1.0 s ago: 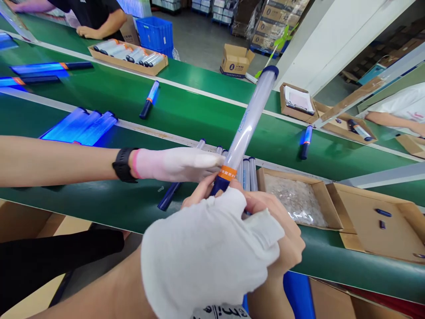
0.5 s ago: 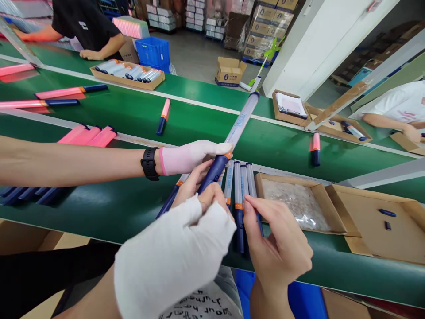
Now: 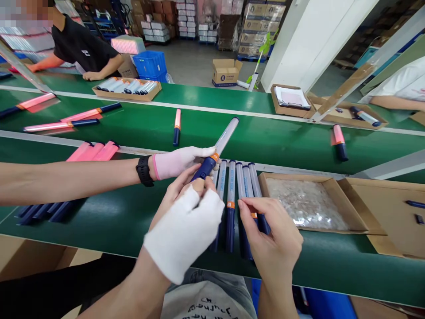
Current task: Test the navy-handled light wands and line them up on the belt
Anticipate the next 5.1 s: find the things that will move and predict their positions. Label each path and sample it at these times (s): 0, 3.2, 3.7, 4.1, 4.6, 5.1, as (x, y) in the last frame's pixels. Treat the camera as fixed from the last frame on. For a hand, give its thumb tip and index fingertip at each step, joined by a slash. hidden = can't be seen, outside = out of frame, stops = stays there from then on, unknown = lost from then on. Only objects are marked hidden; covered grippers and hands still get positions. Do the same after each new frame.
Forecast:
navy-handled light wand: hidden hidden (198, 169) (209, 167) (226, 176) (227, 179)
right hand: (243, 206)/(242, 206) (240, 207)/(238, 207) (240, 206)/(239, 205) (236, 200)/(233, 196) (226, 201)/(224, 199) (227, 203)/(226, 202)

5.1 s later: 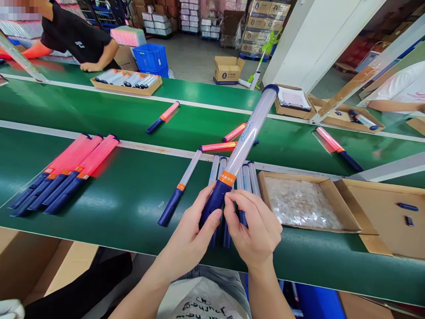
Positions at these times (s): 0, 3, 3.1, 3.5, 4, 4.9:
navy-handled light wand: (228, 175) (170, 183) stops
navy-handled light wand: (78, 168) hidden hidden (202, 174) (205, 176) (204, 185)
right hand: (228, 199)/(228, 198) (282, 190)/(276, 187) (277, 189)/(273, 184) (258, 192)/(260, 188) (239, 198)/(239, 196) (231, 209)/(230, 207)

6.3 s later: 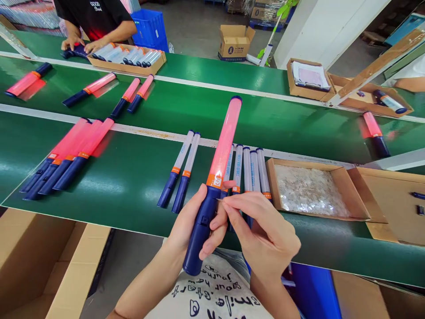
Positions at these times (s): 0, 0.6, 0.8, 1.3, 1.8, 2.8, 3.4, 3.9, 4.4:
navy-handled light wand: (215, 182) (218, 184) (218, 185) (220, 187) (220, 189) (220, 188) (217, 187) (219, 184) (224, 183)
left hand: (205, 184)/(235, 184) (207, 188)/(241, 188) (207, 188)/(241, 188) (206, 188)/(243, 190) (207, 189)/(246, 194) (207, 191)/(248, 194) (208, 188)/(242, 192) (209, 189)/(240, 187) (222, 205)/(229, 202)
right hand: (229, 206)/(227, 206) (227, 217)/(218, 209) (227, 222)/(216, 212) (223, 218)/(217, 215) (224, 221)/(217, 214) (225, 223)/(219, 217) (222, 216)/(219, 211) (224, 212)/(222, 210) (235, 209)/(230, 210)

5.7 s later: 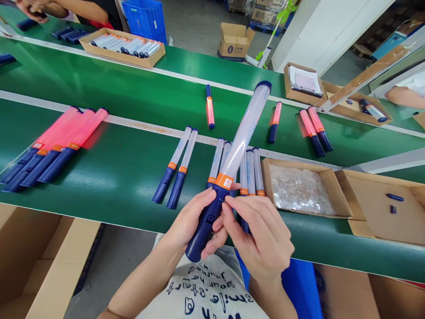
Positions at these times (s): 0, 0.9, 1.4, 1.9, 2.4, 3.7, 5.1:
navy-handled light wand: (225, 180) (223, 180) (224, 181) (227, 181) (226, 180) (223, 179) (183, 171)
left hand: (211, 188)/(240, 185) (211, 188)/(233, 200) (211, 189)/(238, 189) (214, 190)/(243, 190) (214, 187)/(242, 189) (214, 188)/(237, 184) (178, 191)/(188, 194)
right hand: (227, 208)/(227, 204) (226, 206)/(223, 206) (225, 209)/(223, 205) (227, 210)/(226, 208) (227, 205)/(226, 205) (226, 206)/(223, 204) (272, 188)/(272, 187)

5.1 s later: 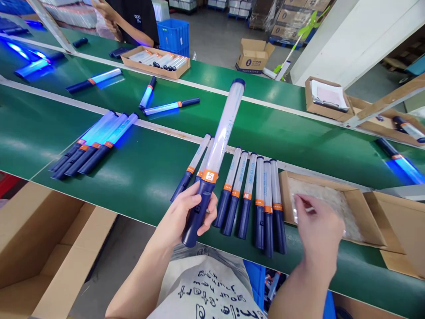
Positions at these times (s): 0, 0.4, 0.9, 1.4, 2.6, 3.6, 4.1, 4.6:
navy-handled light wand: (211, 175) (233, 182) (240, 184) (240, 183) (240, 184) (239, 185) (241, 184) (246, 188)
left hand: (206, 193)/(213, 196) (232, 204)/(236, 206) (236, 204)/(242, 206) (240, 205)/(246, 200) (238, 206)/(240, 192) (238, 206)/(241, 192) (238, 204)/(246, 196) (239, 211)/(243, 195)
right hand: (292, 201)/(292, 200) (236, 212)/(233, 207) (244, 216)/(243, 215) (244, 219)/(245, 218) (240, 213)/(241, 207) (240, 216)/(238, 209) (244, 213)/(244, 208) (245, 213)/(245, 215)

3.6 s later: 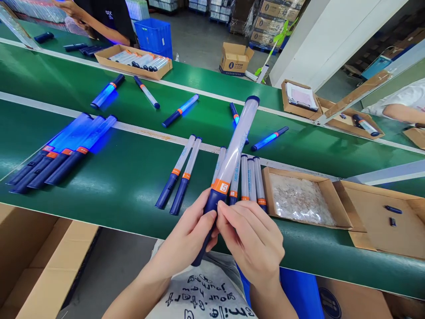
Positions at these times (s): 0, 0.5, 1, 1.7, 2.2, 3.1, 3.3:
left hand: (220, 206)/(224, 191) (220, 204)/(228, 195) (220, 210)/(226, 194) (220, 208)/(226, 192) (221, 207)/(223, 192) (222, 209)/(221, 203) (222, 207)/(219, 202)
right hand: (221, 216)/(218, 208) (225, 212)/(224, 207) (226, 212)/(225, 214) (227, 208)/(225, 210) (229, 208)/(228, 210) (232, 212)/(229, 212) (232, 213)/(228, 210)

